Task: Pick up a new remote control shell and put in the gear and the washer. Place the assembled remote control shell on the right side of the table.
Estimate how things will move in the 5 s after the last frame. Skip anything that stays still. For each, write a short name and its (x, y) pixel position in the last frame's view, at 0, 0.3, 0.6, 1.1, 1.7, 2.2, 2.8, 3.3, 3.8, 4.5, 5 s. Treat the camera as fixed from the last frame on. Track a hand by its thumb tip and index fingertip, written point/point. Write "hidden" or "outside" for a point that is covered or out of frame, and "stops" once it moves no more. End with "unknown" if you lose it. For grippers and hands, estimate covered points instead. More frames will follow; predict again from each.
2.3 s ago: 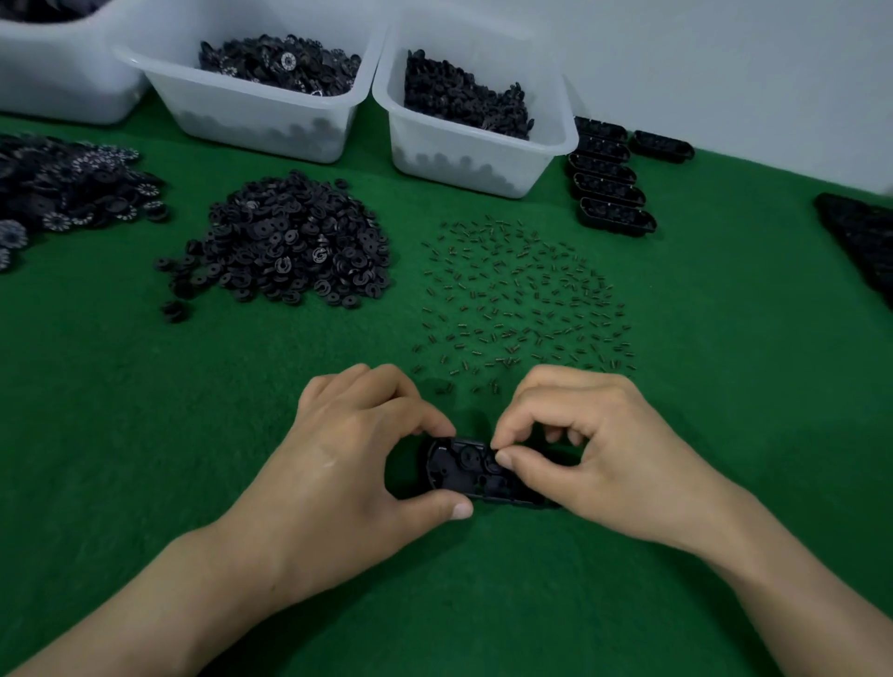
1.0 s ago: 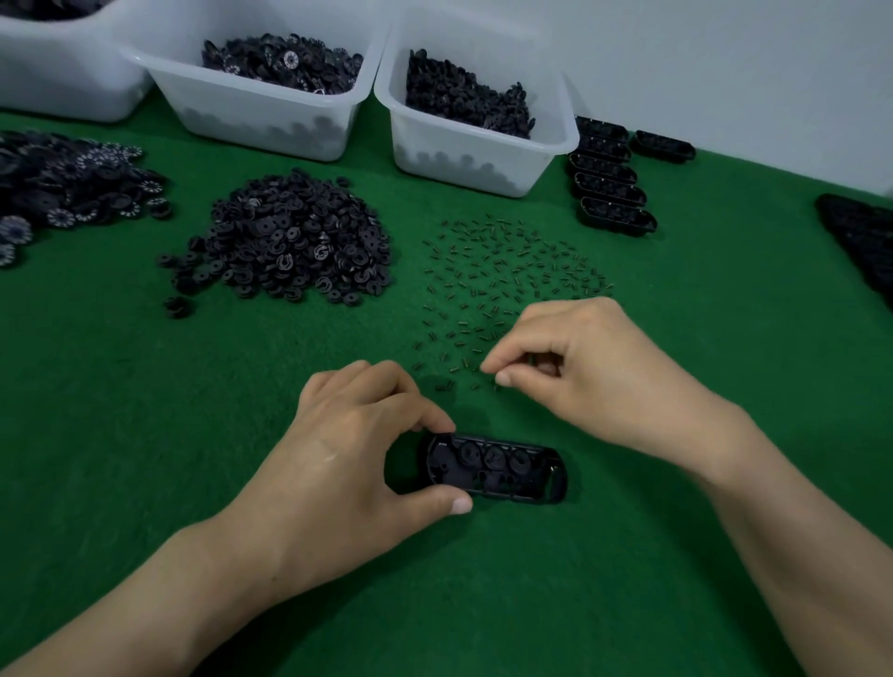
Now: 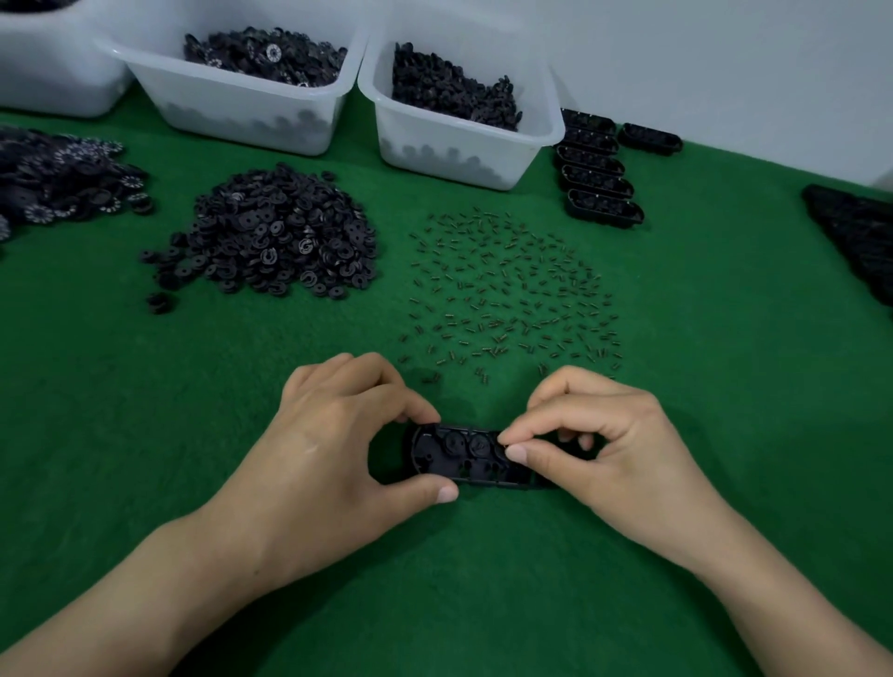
black oblong remote shell: (479, 456) (481, 456) (482, 457) (483, 460) (491, 464) (617, 312) (677, 155) (658, 154) (709, 114) hidden hidden
left hand: (467, 494)/(446, 435) (468, 493)/(444, 434) (468, 493)/(444, 434) (470, 495)/(445, 435) (471, 500)/(447, 423) (537, 312)/(561, 277) (676, 31)/(646, 134) (666, 40)/(637, 138) (605, 73)/(633, 88) outside outside
right hand: (499, 453)/(494, 445) (505, 456)/(502, 448) (515, 455)/(502, 451) (538, 445)/(501, 453) (507, 490)/(521, 480) (625, 345)/(624, 344) (694, 173)/(686, 176) (675, 174)/(669, 171) (613, 150)/(608, 154) outside outside

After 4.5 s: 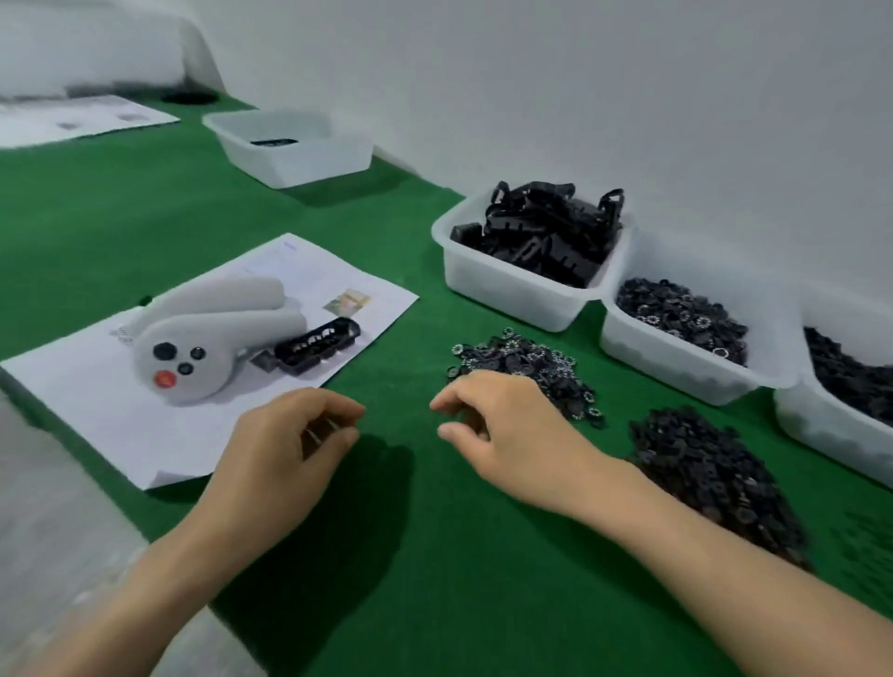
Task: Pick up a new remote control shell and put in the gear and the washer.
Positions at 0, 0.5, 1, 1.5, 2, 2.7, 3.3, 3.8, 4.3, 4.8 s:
black oblong remote shell: (317, 343) (323, 350) (426, 418) (474, 484) (497, 546) (497, 546) (497, 546) (491, 575) (482, 577) (482, 578)
handful of black gears: (523, 371) (523, 371) (523, 371) (523, 371) (523, 371) (511, 418) (507, 450) stops
small black gear: hidden hidden hidden hidden hidden hidden hidden (523, 522) (461, 543) (454, 551)
left hand: (355, 438)/(370, 420) (312, 399)/(307, 383) (416, 428)/(418, 392) (451, 464)/(453, 471) (492, 468)/(493, 438) (500, 440)/(525, 368) (445, 460)/(464, 449) (446, 587)/(459, 522) (448, 600)/(459, 537) (446, 596)/(455, 538)
right hand: (432, 423)/(426, 401) (353, 370)/(351, 340) (461, 445)/(461, 410) (489, 510)/(483, 468) (526, 511)/(523, 475) (525, 448)/(517, 396) (567, 497)/(544, 475) (524, 538)/(521, 512) (461, 548)/(457, 534) (466, 533)/(456, 510)

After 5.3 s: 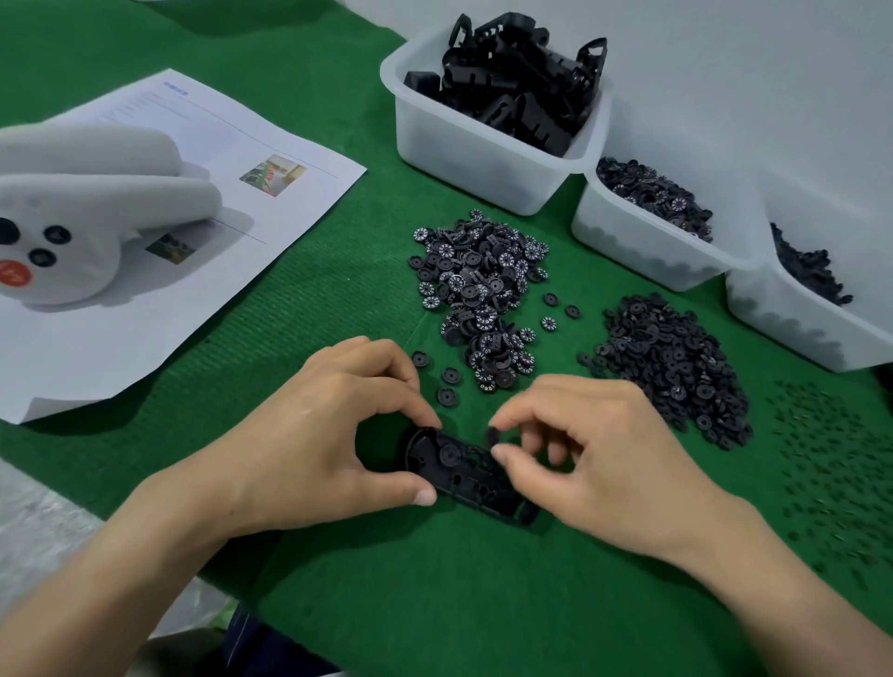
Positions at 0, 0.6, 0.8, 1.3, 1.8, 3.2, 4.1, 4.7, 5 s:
black oblong remote shell: (472, 476) (468, 473) (471, 472) (473, 474) (469, 472) (564, 490) (615, 514) stops
small black gear: (494, 437) (470, 462) (473, 464) (638, 506) stops
small black gear: (446, 396) (446, 396) (446, 396) (447, 399) (500, 480) (664, 517) stops
left hand: (448, 498)/(446, 438) (448, 498)/(444, 442) (448, 496)/(445, 441) (450, 497)/(448, 437) (448, 498)/(445, 439) (573, 525)/(553, 449) (628, 542)/(596, 475) stops
right hand: (495, 447)/(491, 439) (487, 482)/(477, 467) (477, 474)/(471, 466) (448, 400)/(424, 380) (506, 477)/(488, 459) (630, 445)/(626, 443) (612, 452)/(619, 451) (622, 445)/(617, 443) (624, 454)/(612, 441)

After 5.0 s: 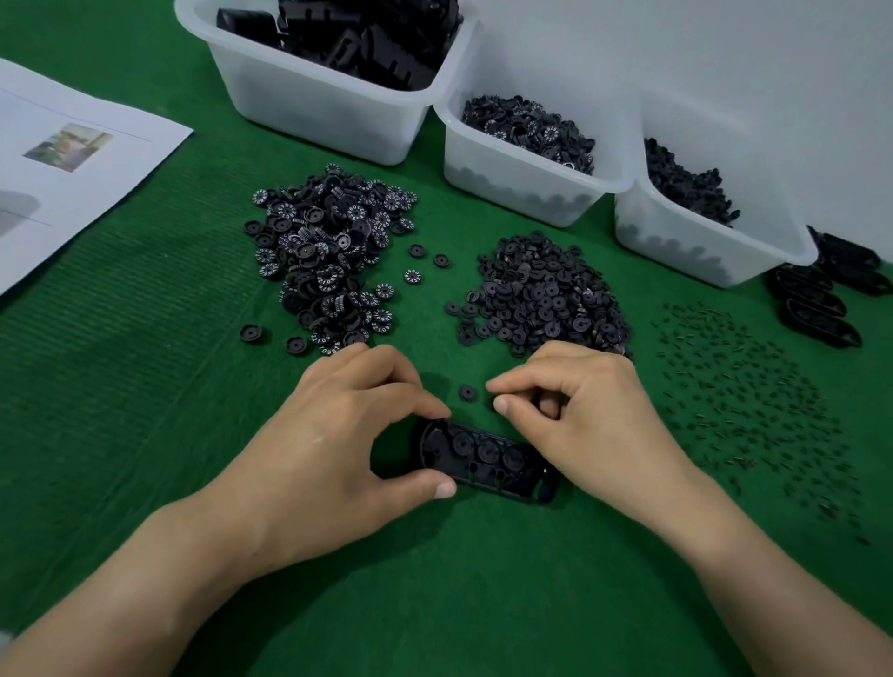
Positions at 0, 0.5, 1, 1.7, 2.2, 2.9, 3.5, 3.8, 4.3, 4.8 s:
black oblong remote shell: (488, 461) (485, 463) (483, 463) (488, 463) (485, 465) (489, 461) (488, 461) (485, 460) (489, 464) (668, 572)
small black washer: (497, 395) (481, 424) (462, 443) (463, 444) (463, 444) (463, 444) (463, 444) (463, 444) (463, 444) hidden
small black washer: (467, 394) (467, 394) (467, 394) (485, 408) (491, 451) (487, 452) (487, 452) (487, 452) (487, 452) hidden
small black washer: hidden hidden hidden hidden hidden (519, 346) (512, 376) (512, 452) (514, 464) hidden
left hand: (465, 488)/(454, 426) (468, 494)/(454, 422) (461, 492)/(449, 426) (465, 491)/(451, 425) (465, 489)/(452, 423) (465, 488)/(454, 423) (466, 485)/(453, 422) (466, 485)/(452, 423) (465, 490)/(455, 426) (667, 607)/(633, 507)
right hand: (493, 401)/(479, 389) (481, 431)/(473, 421) (469, 446)/(451, 430) (482, 416)/(473, 406) (497, 454)/(488, 439) (508, 345)/(513, 343) (507, 383)/(507, 380) (515, 459)/(503, 452) (543, 444)/(515, 437) (796, 442)/(802, 431)

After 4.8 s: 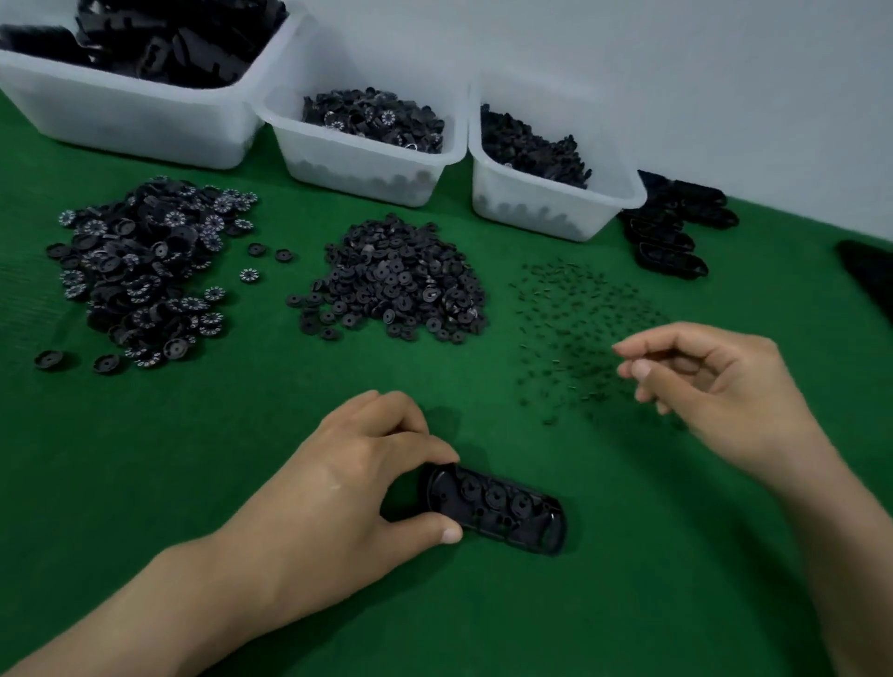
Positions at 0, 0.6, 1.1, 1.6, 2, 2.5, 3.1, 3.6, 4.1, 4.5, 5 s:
black oblong remote shell: (495, 508) (646, 504) (623, 491) stops
tiny metal spring: hidden (598, 417) (601, 475) hidden hidden hidden hidden hidden hidden hidden hidden
tiny metal spring: hidden hidden hidden (595, 420) (604, 425) (604, 438) (626, 481) (627, 480) hidden hidden hidden
tiny metal spring: hidden hidden hidden hidden hidden hidden hidden hidden (566, 424) (650, 479) (641, 481)
left hand: (477, 538)/(476, 456) (644, 535)/(595, 482) (622, 521)/(569, 466) (622, 521)/(569, 470) (623, 520)/(570, 469) (622, 517)/(567, 467) (626, 519)/(570, 468) (628, 520)/(570, 466) (623, 527)/(567, 467) (625, 518)/(571, 467) (628, 516)/(575, 465)
right hand: (626, 367)/(617, 354) (593, 421)/(589, 420) (604, 474)/(603, 477) (612, 442)/(601, 437) (606, 428)/(604, 435) (604, 438)/(594, 442) (628, 486)/(624, 490) (619, 487)/(631, 490) (564, 419)/(561, 425) (653, 487)/(645, 480) (643, 483)/(638, 479)

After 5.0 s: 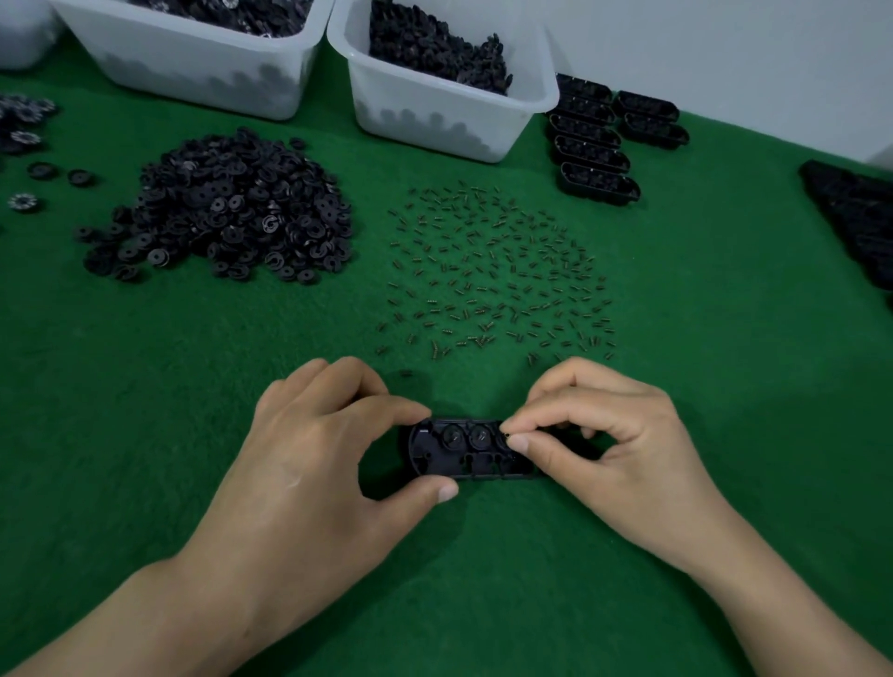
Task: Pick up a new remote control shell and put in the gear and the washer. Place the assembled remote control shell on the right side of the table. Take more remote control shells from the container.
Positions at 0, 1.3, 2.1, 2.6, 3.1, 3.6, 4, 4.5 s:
black oblong remote shell: (479, 448) (488, 450) (691, 181) (655, 155) (674, 138) (674, 138) hidden hidden
left hand: (460, 480)/(432, 421) (466, 492)/(434, 421) (700, 96)/(647, 147) (683, 10)/(641, 119) (668, 49)/(663, 90) outside/(26, 248) outside outside
right hand: (509, 438)/(501, 434) (513, 487)/(525, 465) (723, 197)/(718, 199) (679, 166)/(676, 168) (686, 144)/(681, 147) (359, 295)/(371, 306) outside outside

